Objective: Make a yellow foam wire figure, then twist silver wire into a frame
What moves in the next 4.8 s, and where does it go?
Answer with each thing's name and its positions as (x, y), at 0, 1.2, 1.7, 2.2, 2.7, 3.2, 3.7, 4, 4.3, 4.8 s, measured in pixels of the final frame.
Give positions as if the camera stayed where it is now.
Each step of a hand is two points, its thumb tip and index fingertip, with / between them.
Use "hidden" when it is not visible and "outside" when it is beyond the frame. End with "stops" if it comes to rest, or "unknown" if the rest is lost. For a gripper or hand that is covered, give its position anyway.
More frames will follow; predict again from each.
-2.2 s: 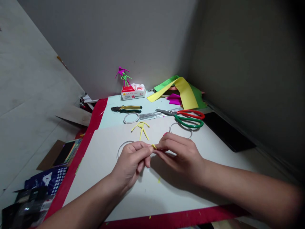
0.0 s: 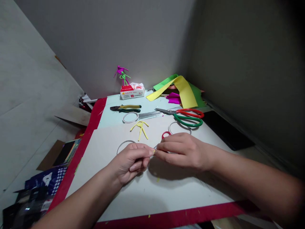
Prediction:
small yellow foam piece: (154, 153) (155, 147) (156, 148) (153, 147) (153, 144) (152, 145) (155, 148) (153, 149) (154, 145) (155, 148)
left hand: (154, 152)/(154, 157) (154, 151)/(156, 148) (153, 153)/(158, 159) (155, 152)/(153, 158) (154, 147)/(151, 154) (151, 146)/(149, 153) (154, 150)/(148, 156) (153, 149)/(143, 158) (152, 147)/(154, 150) (154, 148)/(160, 153)
right hand: (165, 157)/(157, 159) (156, 148)/(157, 150) (160, 148)/(158, 149) (155, 148)/(157, 149) (153, 146)/(157, 148) (154, 148)/(151, 145) (155, 150)/(156, 147) (158, 148)/(153, 151) (157, 147)/(157, 148) (156, 150)/(156, 148)

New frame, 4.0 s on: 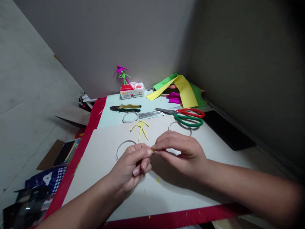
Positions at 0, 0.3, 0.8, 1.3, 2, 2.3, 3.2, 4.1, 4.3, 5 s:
thin white tape roll: (180, 129) (180, 129) (180, 129) (180, 129) (179, 130) (170, 129) (147, 147) (150, 156) (152, 160) (151, 157)
left hand: (153, 150)/(143, 160) (152, 148)/(154, 151) (154, 149)/(160, 155) (154, 149)/(151, 157) (131, 136)/(132, 138) (134, 138)/(134, 141) (147, 148)/(146, 157) (150, 150)/(149, 167) (153, 152)/(156, 164) (159, 160)/(162, 177)
right hand: (158, 150)/(153, 152) (157, 148)/(157, 149) (156, 151)/(156, 149) (154, 148)/(152, 149) (182, 136)/(183, 140) (173, 140)/(175, 141) (159, 158)/(159, 160) (163, 148)/(156, 140) (162, 147)/(155, 149) (161, 150)/(151, 144)

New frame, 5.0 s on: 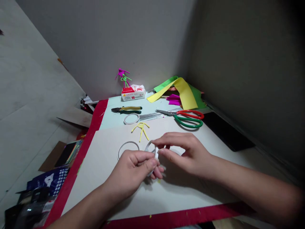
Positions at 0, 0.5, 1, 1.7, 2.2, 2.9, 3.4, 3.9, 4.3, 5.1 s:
small yellow foam piece: hidden hidden hidden hidden hidden hidden hidden (142, 146) (145, 150) (155, 148)
thin white tape roll: (152, 156) (149, 153) (149, 151) (152, 156) (151, 167) (147, 169) (148, 162) (167, 154) (168, 144) (168, 144)
left hand: (159, 159)/(162, 175) (157, 160)/(160, 173) (156, 160)/(159, 172) (157, 161)/(161, 178) (157, 156)/(162, 163) (156, 157)/(157, 167) (151, 150)/(153, 159) (144, 143)/(149, 145) (146, 145)/(152, 142) (154, 152)/(154, 143)
right hand: (161, 149)/(152, 144) (162, 152)/(156, 148) (162, 152)/(162, 155) (164, 150)/(159, 154) (161, 151)/(159, 156) (160, 151)/(161, 157) (169, 137)/(169, 140) (167, 135)/(168, 132) (162, 147)/(161, 140) (158, 148)/(165, 137)

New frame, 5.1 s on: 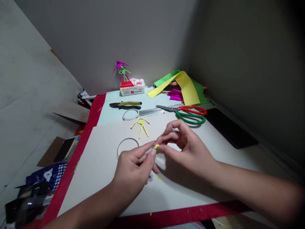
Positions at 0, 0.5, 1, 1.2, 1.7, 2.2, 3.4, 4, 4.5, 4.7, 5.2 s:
left hand: (155, 151)/(155, 141) (154, 154)/(155, 155) (156, 150)/(157, 148) (157, 149)/(161, 147) (158, 148)/(162, 153) (158, 146)/(161, 153) (155, 148)/(156, 144) (156, 147)/(157, 144) (156, 148)/(158, 157) (154, 147)/(155, 158) (156, 149)/(157, 153)
right hand: (160, 146)/(168, 134) (161, 150)/(165, 139) (158, 148)/(166, 134) (159, 146)/(169, 134) (160, 144)/(169, 134) (159, 145)/(168, 134) (162, 144)/(177, 136) (158, 145)/(169, 136) (160, 148)/(172, 140) (160, 149)/(173, 140) (160, 146)/(175, 139)

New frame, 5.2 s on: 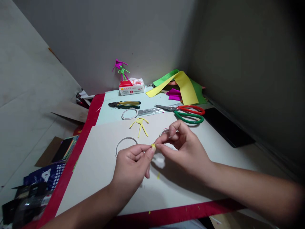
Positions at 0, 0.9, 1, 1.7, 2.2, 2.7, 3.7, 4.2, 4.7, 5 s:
left hand: (155, 148)/(156, 152) (156, 149)/(158, 153) (156, 150)/(158, 154) (155, 149)/(154, 167) (155, 150)/(157, 161) (155, 151)/(161, 155) (155, 152)/(157, 149) (157, 150)/(158, 161) (153, 151)/(154, 160) (153, 153)/(154, 158)
right hand: (159, 145)/(173, 138) (160, 148)/(168, 143) (161, 149)/(169, 145) (162, 152)/(167, 147) (159, 146)/(161, 149) (159, 146)/(159, 150) (160, 146)/(159, 151) (162, 146)/(158, 152) (162, 155)/(153, 150) (161, 151)/(153, 149)

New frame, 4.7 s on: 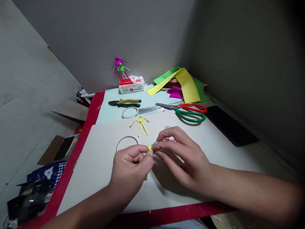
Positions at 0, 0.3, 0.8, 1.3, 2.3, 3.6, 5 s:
small yellow foam piece: (150, 148) (149, 148) (150, 148) (152, 146) (153, 147) (156, 146) (156, 148)
left hand: (153, 151)/(154, 160) (153, 153)/(154, 158) (153, 152)/(155, 156) (153, 149)/(158, 150) (153, 151)/(157, 158) (156, 151)/(156, 152) (158, 149)/(158, 153)
right hand: (162, 155)/(153, 151) (162, 152)/(153, 149) (158, 151)/(152, 148) (159, 154)/(152, 146) (159, 149)/(156, 148) (157, 151)/(162, 146) (156, 145)/(157, 147)

